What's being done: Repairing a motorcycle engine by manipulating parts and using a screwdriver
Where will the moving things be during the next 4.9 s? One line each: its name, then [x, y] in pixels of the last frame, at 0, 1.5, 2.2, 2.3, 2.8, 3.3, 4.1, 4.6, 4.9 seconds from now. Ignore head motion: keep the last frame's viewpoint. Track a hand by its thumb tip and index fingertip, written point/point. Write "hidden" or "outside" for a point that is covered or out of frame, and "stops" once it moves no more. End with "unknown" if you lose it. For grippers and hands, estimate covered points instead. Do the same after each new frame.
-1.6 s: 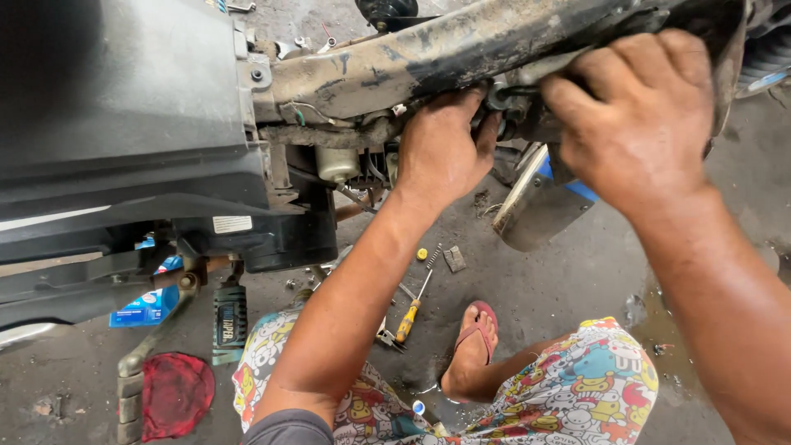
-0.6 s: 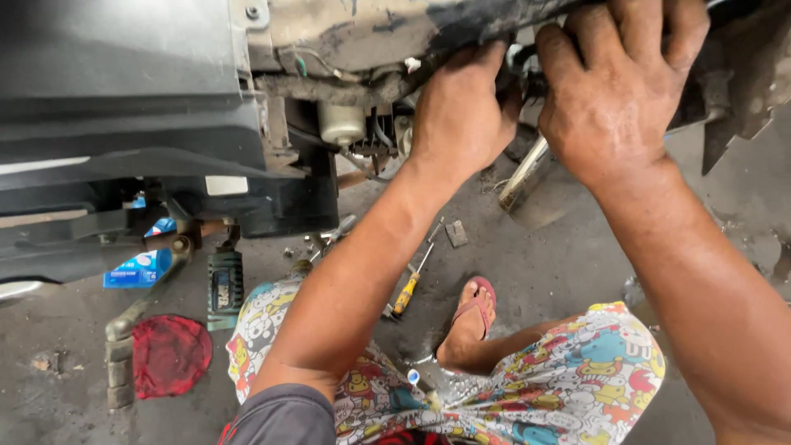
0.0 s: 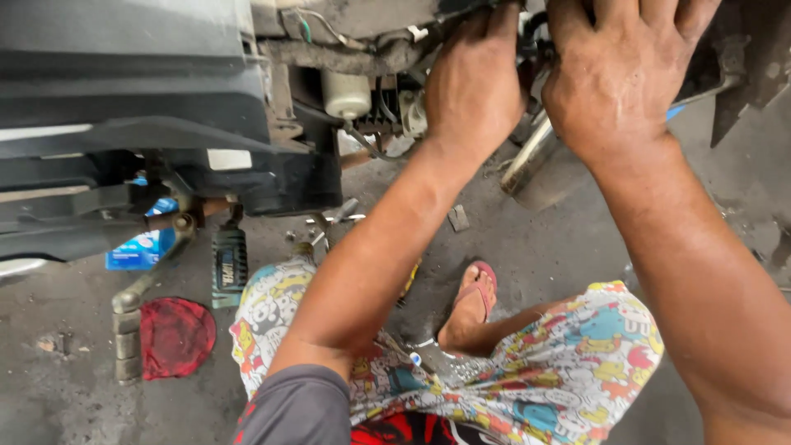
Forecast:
metal carburetor with black cable cap: [531, 52] [533, 49] [535, 56] [536, 41] [531, 30] [515, 39] [511, 39] [502, 46] [510, 38]
left hand: [494, 73]/[513, 15] [490, 73]/[523, 5] [489, 70]/[521, 23] [493, 67]/[525, 21] [498, 49]/[515, 25] [498, 54]/[522, 22] [483, 64]/[492, 49] [473, 13]/outside [462, 2]/outside
right hand: [567, 42]/outside [568, 23]/[559, 0] [567, 9]/outside [586, 32]/[578, 9] [553, 40]/[567, 32] [515, 44]/[527, 34] [510, 37]/[532, 58] [512, 31]/[531, 46] [509, 33]/[531, 51]

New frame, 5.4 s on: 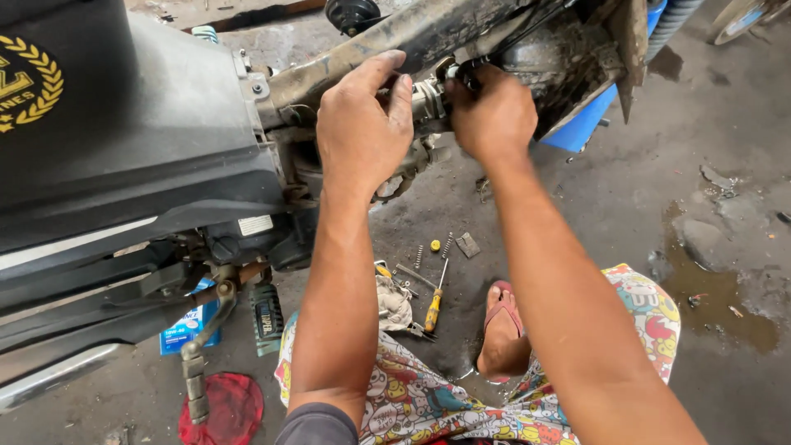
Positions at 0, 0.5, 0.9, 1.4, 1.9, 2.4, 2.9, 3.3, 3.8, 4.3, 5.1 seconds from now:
metal carburetor with black cable cap: [447, 91] [459, 82] [457, 80] [460, 88] [468, 83] [467, 79] [464, 80] [462, 79] [461, 86] [466, 84] [469, 89]
left hand: [403, 80]/[401, 56] [447, 98]/[437, 93] [425, 104]/[435, 106] [458, 99]/[442, 76] [458, 98]/[453, 72] [466, 71]/[467, 59] [464, 80]/[452, 72] [470, 94]/[453, 75] [448, 90]/[459, 67] [466, 93]/[452, 68] [458, 92]/[452, 68]
right hand: [450, 84]/[463, 88] [501, 49]/[537, 46] [479, 43]/[500, 55] [508, 106]/[501, 105] [475, 100]/[476, 111] [450, 88]/[453, 85] [450, 86]/[451, 86] [521, 122]/[518, 75] [503, 133]/[501, 64] [510, 144]/[501, 61] [492, 138]/[490, 70]

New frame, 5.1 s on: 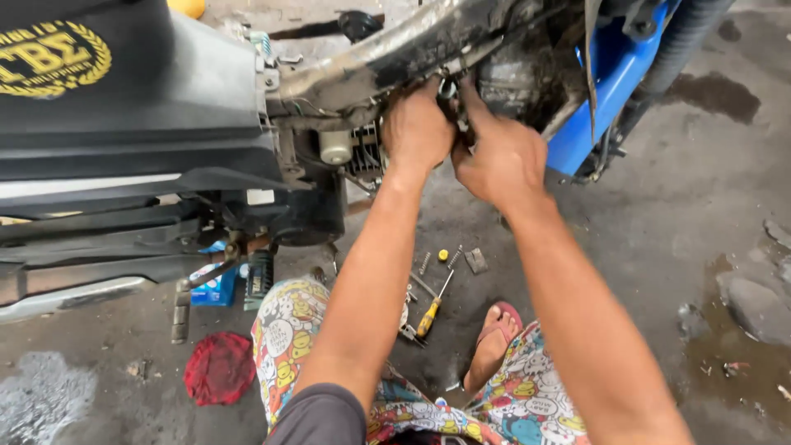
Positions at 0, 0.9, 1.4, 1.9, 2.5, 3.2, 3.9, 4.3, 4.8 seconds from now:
metal carburetor with black cable cap: [449, 99] [440, 95] hidden hidden [463, 79] [462, 88] [455, 81] [450, 100] [453, 96]
left hand: [440, 101]/[441, 81] [423, 113]/[439, 104] [452, 83]/[438, 90] [458, 79]/[426, 88] [465, 79]/[441, 87] [466, 82]/[454, 77] [445, 91]/[443, 83] [445, 87]/[447, 82] [448, 86]/[444, 86]
right hand: [462, 144]/[466, 83] [439, 100]/[453, 98] [443, 101]/[451, 108] [434, 123]/[434, 129] [463, 102]/[454, 101] [459, 113]/[454, 113] [452, 113]/[450, 115] [443, 114]/[450, 105] [448, 101]/[452, 94]

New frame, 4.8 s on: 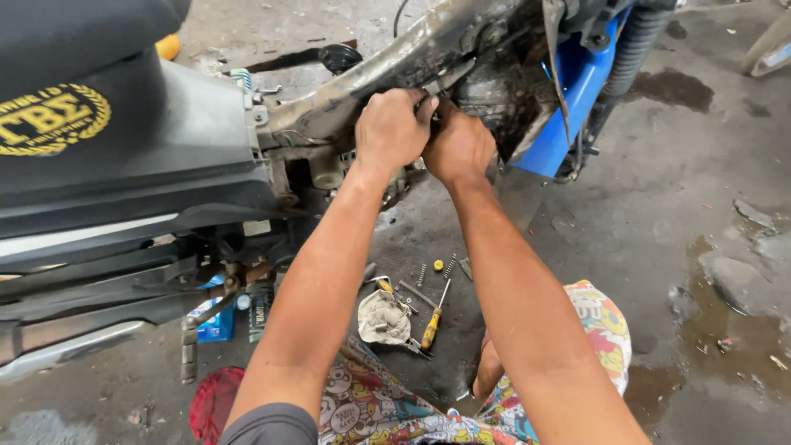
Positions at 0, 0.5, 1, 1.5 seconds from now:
left hand: [428, 108]/[424, 108] [427, 109]/[421, 105] [415, 120]/[418, 106] [431, 104]/[433, 103]

